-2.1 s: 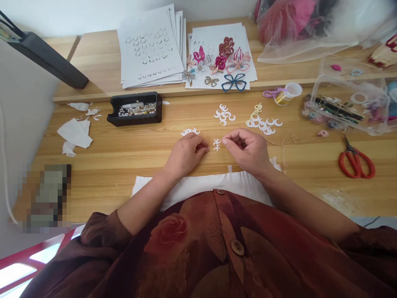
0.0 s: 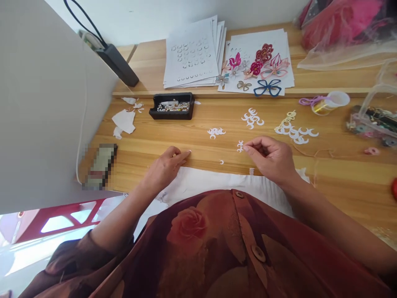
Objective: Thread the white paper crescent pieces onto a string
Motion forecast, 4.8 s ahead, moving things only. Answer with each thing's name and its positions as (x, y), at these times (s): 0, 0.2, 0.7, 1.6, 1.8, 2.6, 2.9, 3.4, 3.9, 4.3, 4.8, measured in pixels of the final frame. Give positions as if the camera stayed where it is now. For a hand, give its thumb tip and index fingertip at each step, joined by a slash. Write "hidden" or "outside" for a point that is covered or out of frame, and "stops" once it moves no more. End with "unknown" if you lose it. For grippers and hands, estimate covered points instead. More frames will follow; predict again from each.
thin orange thread: (315, 157) (315, 158) (308, 170) hidden hidden (315, 152) (312, 154) hidden hidden hidden hidden
left hand: (181, 160)/(188, 153) (164, 162)/(174, 155) (134, 192)/(145, 179) (131, 199)/(138, 195) (143, 186)/(145, 188) (231, 130)/(231, 133) (248, 139)/(241, 142) (254, 138)/(243, 144) (216, 107)/(220, 119) (156, 137)/(154, 136) (143, 166)/(143, 167)
right hand: (243, 149)/(243, 151) (231, 168)/(225, 168) (236, 159)/(231, 151) (235, 158)/(233, 153) (236, 158)/(232, 154) (247, 147)/(241, 146) (244, 147)/(243, 147) (246, 144)/(250, 137) (246, 146)/(249, 140) (244, 147)/(248, 142) (243, 147)/(245, 145)

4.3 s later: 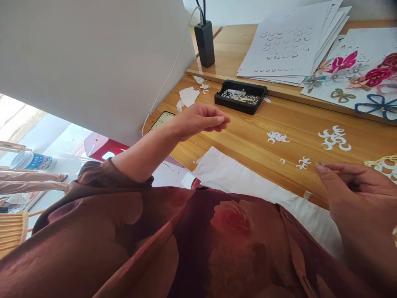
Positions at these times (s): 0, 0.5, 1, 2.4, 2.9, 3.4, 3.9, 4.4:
left hand: (228, 120)/(225, 119) (201, 141)/(197, 142) (199, 149)/(198, 147) (159, 153)/(164, 159) (154, 154)/(158, 160) (152, 158)/(159, 162) (185, 173)/(192, 172) (233, 148)/(237, 146)
right hand: (316, 167)/(322, 162) (316, 166)/(318, 165) (330, 164)/(327, 164) unknown

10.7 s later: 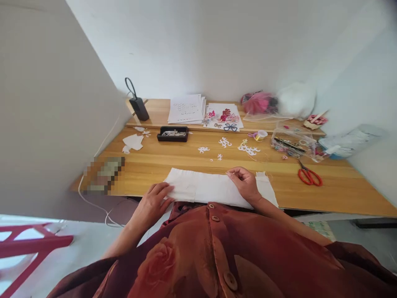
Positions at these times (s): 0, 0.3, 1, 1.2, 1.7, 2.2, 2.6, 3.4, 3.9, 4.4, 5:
red-handled scissors: (308, 174) (308, 174) (308, 174) (308, 174) (308, 174) (308, 174) (308, 174) (308, 174) (308, 174) (308, 175) (287, 166)
thin orange thread: hidden hidden (262, 153) (260, 152) (259, 153) (256, 152) (256, 149) (255, 147) (263, 155) stops
left hand: (172, 196)/(174, 188) (169, 192)/(170, 188) (228, 146)/(224, 148) (233, 146)/(228, 149) (228, 151)/(223, 155) (221, 146)/(216, 150) (184, 134)/(184, 134) (183, 135)/(183, 136) (220, 138)/(221, 140) (243, 138)/(245, 139) (250, 138)/(249, 137)
right hand: (226, 173)/(227, 175) (226, 169)/(227, 172) (235, 144)/(237, 148) (232, 146)/(233, 151) (225, 151)/(226, 156) (224, 153)/(224, 157) (223, 156)/(224, 159) (232, 150)/(233, 153) (276, 165)/(277, 170) (305, 178)/(313, 181) (284, 166)/(285, 172)

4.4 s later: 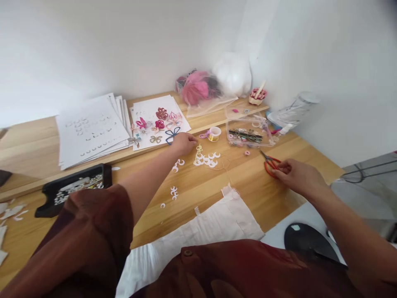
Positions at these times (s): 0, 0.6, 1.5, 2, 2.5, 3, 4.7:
red-handled scissors: (272, 164) (253, 174) (214, 143) (213, 143) (214, 144) (247, 166) (237, 178)
thin orange thread: (223, 164) (223, 164) (223, 164) (223, 164) (223, 164) (223, 164) (199, 175)
left hand: (194, 144)/(197, 144) (202, 140)/(200, 141) (201, 141)/(200, 140) (201, 141)/(199, 141) (199, 142)/(198, 141) (179, 159)/(178, 160) unknown
right hand: (270, 170)/(277, 170) (252, 179)/(255, 182) (208, 137)/(210, 151) (207, 138)/(209, 150) (206, 141)/(209, 150) (241, 166)/(248, 170) (150, 190)/(153, 193)

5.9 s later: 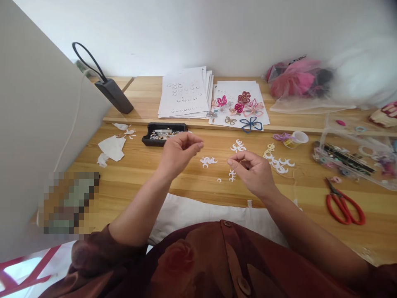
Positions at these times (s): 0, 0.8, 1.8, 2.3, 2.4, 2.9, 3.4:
left hand: (203, 144)/(200, 143) (228, 171)/(230, 172) (230, 172)/(227, 170) (232, 173)/(229, 171) (233, 174)/(229, 172) (225, 175)/(227, 177) (226, 178)/(226, 181)
right hand: (229, 161)/(230, 164) (235, 169)/(234, 171) (232, 172)/(234, 175) (231, 173)/(232, 176) (231, 174)/(232, 176) (229, 177)/(230, 179) (228, 179)/(229, 182)

